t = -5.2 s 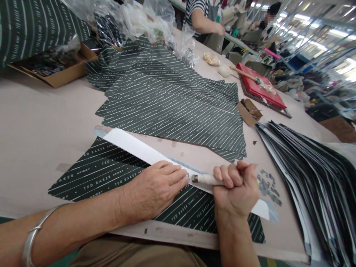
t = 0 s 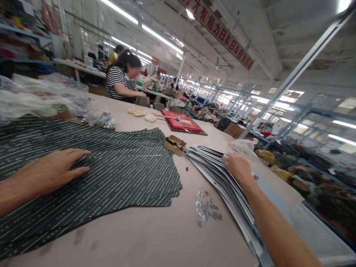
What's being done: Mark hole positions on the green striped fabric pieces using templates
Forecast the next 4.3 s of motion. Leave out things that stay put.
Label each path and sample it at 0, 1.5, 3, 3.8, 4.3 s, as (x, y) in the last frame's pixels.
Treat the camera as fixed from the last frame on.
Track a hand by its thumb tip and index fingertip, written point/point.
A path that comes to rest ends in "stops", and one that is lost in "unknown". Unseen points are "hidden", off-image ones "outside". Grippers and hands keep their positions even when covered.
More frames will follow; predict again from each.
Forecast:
white-handled metal-tipped tool: hidden (201, 213) outside outside outside
green striped fabric piece with white strip: (245, 167) (229, 195) stops
green striped fabric piece with white strip: (97, 177) outside outside outside outside
left hand: (84, 165)/(87, 154) outside outside outside outside
right hand: (222, 160)/(225, 162) (177, 194)/(183, 200) outside outside outside

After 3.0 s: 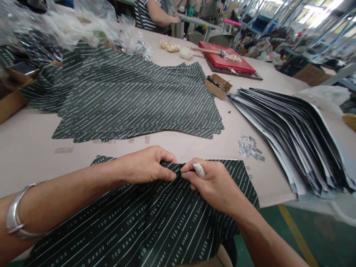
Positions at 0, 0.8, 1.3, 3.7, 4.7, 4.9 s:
white-handled metal-tipped tool: (201, 172) (197, 185) (208, 174) (191, 157) stops
green striped fabric piece with white strip: (159, 211) (169, 202) (159, 191) (148, 193) stops
left hand: (178, 180)/(176, 179) (173, 168)/(167, 177) (149, 162)/(160, 155) (163, 175)/(171, 166) stops
right hand: (183, 173)/(181, 177) (194, 174)/(185, 174) (193, 168)/(188, 167) (175, 161)/(174, 163) (214, 119)/(206, 131) (214, 123)/(205, 131)

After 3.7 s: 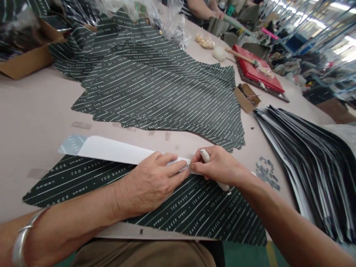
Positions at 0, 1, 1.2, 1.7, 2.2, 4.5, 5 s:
white-handled metal-tipped tool: (214, 169) (214, 165) (213, 166) (218, 158) (209, 147) hidden (319, 154)
green striped fabric piece with white strip: (159, 194) (159, 192) (159, 192) (161, 192) (160, 192) outside (355, 158)
right hand: (194, 168)/(194, 170) (253, 137)/(242, 147) (249, 139)/(239, 146) (237, 144)/(223, 155) (193, 113)/(182, 140) outside (314, 152)/(308, 157)

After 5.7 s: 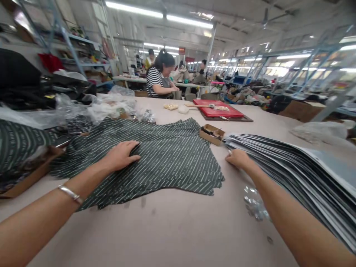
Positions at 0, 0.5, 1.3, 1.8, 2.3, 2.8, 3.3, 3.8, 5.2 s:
white-handled metal-tipped tool: (268, 171) (253, 173) (275, 242) outside (195, 241) (184, 232) (182, 238) (183, 240) (257, 249)
green striped fabric piece with white strip: (153, 167) (148, 171) (141, 184) (135, 215) outside outside outside outside outside
left hand: (138, 156)/(138, 144) (138, 156)/(140, 143) (143, 166)/(145, 165) (147, 167)/(144, 168) (135, 232)/(131, 232) (151, 253)/(151, 245) (151, 265)/(154, 255) outside/(157, 258) unknown
right hand: (224, 159)/(228, 159) (234, 163)/(235, 168) (243, 234)/(247, 240) (250, 253)/(254, 259) (180, 247)/(180, 252) (167, 241)/(166, 247) (164, 246)/(162, 253) (166, 250)/(164, 257) (238, 241)/(231, 224)

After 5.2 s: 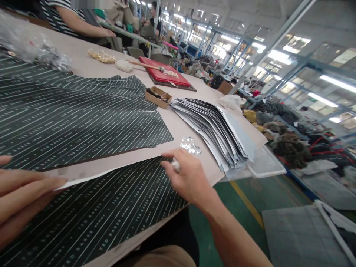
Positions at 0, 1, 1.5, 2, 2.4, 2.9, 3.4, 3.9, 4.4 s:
white-handled metal-tipped tool: (176, 165) (202, 158) (183, 147) (140, 141) (114, 176) (117, 174) (111, 167) (113, 186) (56, 187)
green striped fabric piece with white strip: (95, 215) (87, 217) (85, 218) (52, 237) (55, 240) (57, 238) (56, 237) (54, 241) (56, 237)
right hand: (165, 165)/(161, 157) (196, 159)/(195, 163) (175, 151)/(185, 158) (115, 167)/(129, 169) (96, 192)/(99, 197) (107, 189)/(101, 193) (94, 136)/(102, 146) (134, 142)/(127, 151) (43, 177)/(46, 196)

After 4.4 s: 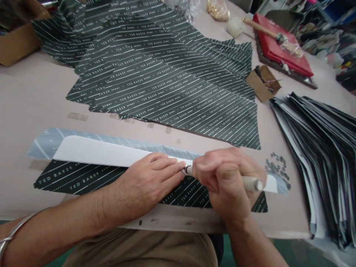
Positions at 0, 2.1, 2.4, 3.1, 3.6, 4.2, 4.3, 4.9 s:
white-handled metal-tipped tool: (221, 177) (229, 155) (249, 153) (286, 150) (307, 148) (317, 146) (315, 147) (300, 146)
green striped fabric piece with white strip: (156, 178) (206, 161) outside outside outside stops
right hand: (218, 160)/(197, 171) (195, 160)/(198, 155) outside outside (291, 132)/(280, 129) (312, 125)/(301, 122) (307, 126)/(296, 124) (297, 128)/(285, 126)

